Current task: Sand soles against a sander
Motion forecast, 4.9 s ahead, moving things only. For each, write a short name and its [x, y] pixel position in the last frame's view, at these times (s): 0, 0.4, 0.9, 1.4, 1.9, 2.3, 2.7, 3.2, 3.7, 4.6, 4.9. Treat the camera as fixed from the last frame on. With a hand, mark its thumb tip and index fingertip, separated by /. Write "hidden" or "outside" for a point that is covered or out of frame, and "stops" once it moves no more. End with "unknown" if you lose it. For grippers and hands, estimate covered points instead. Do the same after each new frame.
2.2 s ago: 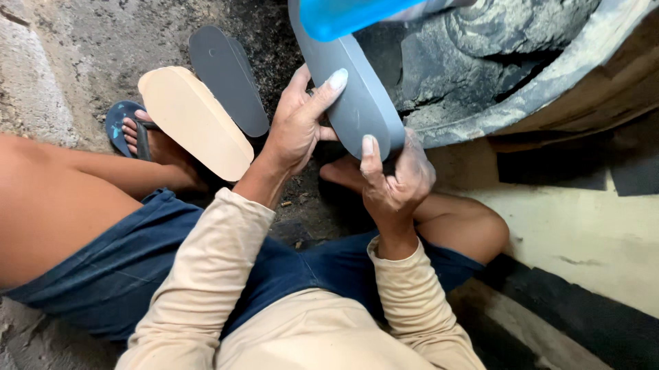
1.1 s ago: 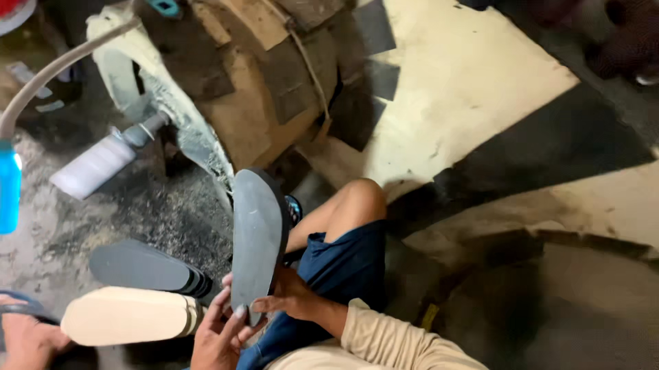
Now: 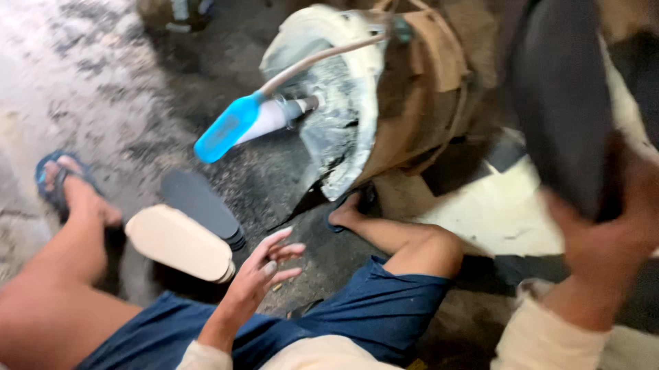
dark gray foam sandal soles: [360, 232] [269, 243] [257, 228] [248, 245] [248, 236] [248, 224] [222, 230] [209, 220] [220, 215] [251, 221] [264, 212]
left hand: [273, 259]/[285, 230] [255, 221]/[219, 193] [257, 210]/[216, 187] [233, 207]/[211, 202] [234, 200]/[215, 199] [220, 200]/[212, 184] [183, 216]/[174, 202] [170, 209]/[150, 191] [186, 201]/[166, 180] [221, 200]/[214, 185] [233, 183]/[240, 169]

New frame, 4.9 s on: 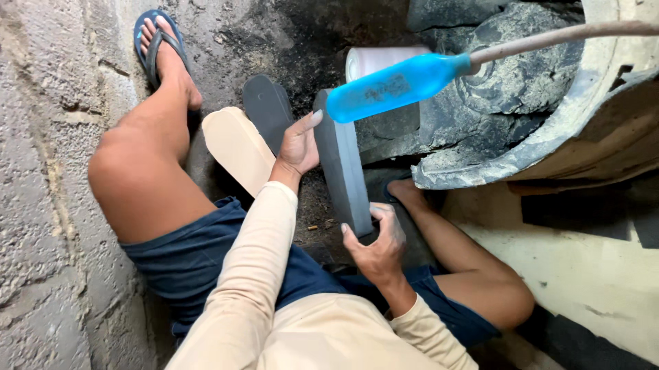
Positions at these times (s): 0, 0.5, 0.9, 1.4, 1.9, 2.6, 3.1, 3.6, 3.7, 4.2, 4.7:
dark gray foam sandal soles: [343, 162] [354, 151] [345, 143] [342, 173] [342, 175] [340, 174] [351, 152] [331, 157] [331, 157] [333, 158] [338, 150]
left hand: [322, 114]/[334, 102] [333, 101]/[350, 93] [321, 98]/[322, 80] [350, 149]/[338, 122] [346, 166]/[335, 136] [335, 147]/[333, 128] [343, 149]/[342, 146] [311, 188]/[309, 175] [317, 202]/[298, 168] [309, 199]/[299, 173] [299, 204]/[274, 170]
right hand: [344, 224]/[369, 207] [351, 209]/[378, 195] [360, 198]/[364, 188] [345, 187]/[352, 173] [344, 187]/[348, 172] [340, 180]/[348, 169] [355, 135]/[361, 143] [343, 137]/[341, 142] [344, 136]/[341, 144] [348, 143]/[342, 151] [345, 139]/[347, 146]

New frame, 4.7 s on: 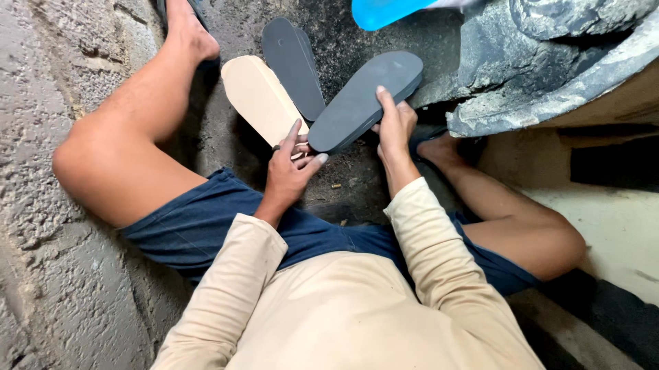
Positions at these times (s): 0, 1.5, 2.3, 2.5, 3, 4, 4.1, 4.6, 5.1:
dark gray foam sandal soles: [367, 101] [354, 103] [338, 139] [332, 123] [322, 124] [329, 137] [332, 143] [336, 123] [363, 117]
left hand: [325, 159]/[299, 123] [314, 138]/[298, 123] [305, 143]/[313, 107] [291, 117]/[291, 76] [319, 118]/[300, 77] [321, 126]/[317, 94] [322, 131]/[320, 101] [326, 101]/[318, 81] [360, 80]/[366, 58]
right hand: [375, 88]/[376, 97] [378, 95]/[415, 87] [372, 167]/[378, 145] [359, 161]/[373, 143] [333, 179]/[355, 157] [358, 164]/[358, 144] [356, 170]/[351, 146] [347, 162]/[357, 144] [367, 94]/[379, 75]

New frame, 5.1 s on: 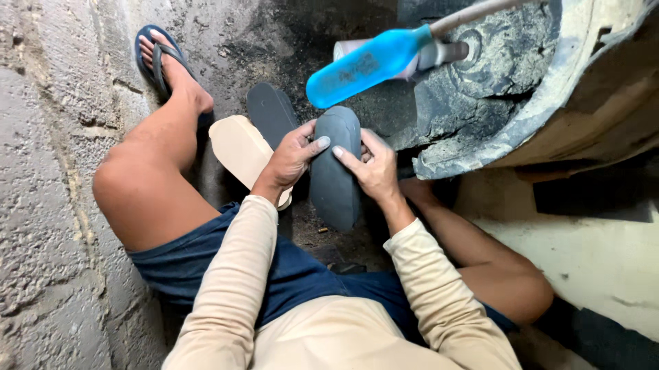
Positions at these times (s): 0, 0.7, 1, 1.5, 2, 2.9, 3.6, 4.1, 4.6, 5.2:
dark gray foam sandal soles: [336, 168] [353, 134] [359, 134] [358, 133] [359, 133] [346, 121] [356, 113] [357, 112] [357, 110] [372, 148]
left hand: [330, 137]/[334, 117] [336, 108]/[342, 92] [343, 109]/[352, 92] [337, 105]/[345, 92] [345, 103]/[354, 81] [330, 111]/[319, 132] [331, 96]/[337, 103] [335, 97]/[342, 103] [337, 92]/[346, 99] [356, 142]/[361, 126]
right hand: [338, 148]/[347, 131] [344, 116]/[364, 112] [349, 125]/[370, 118] [348, 118]/[369, 112] [350, 129]/[372, 126] [340, 128]/[359, 131] [347, 114]/[364, 108] [350, 124]/[372, 120] [351, 126]/[374, 123] [365, 194]/[399, 186]

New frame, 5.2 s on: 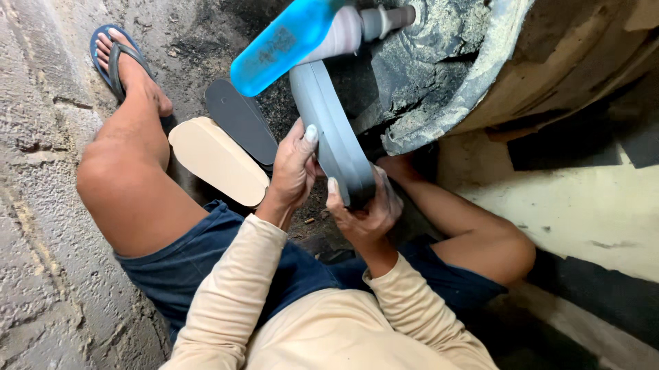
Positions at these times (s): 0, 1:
dark gray foam sandal soles: [332, 132] [329, 169]
left hand: [315, 128]/[319, 109] [319, 171]/[297, 138]
right hand: [330, 181]/[363, 167] [324, 228]/[323, 201]

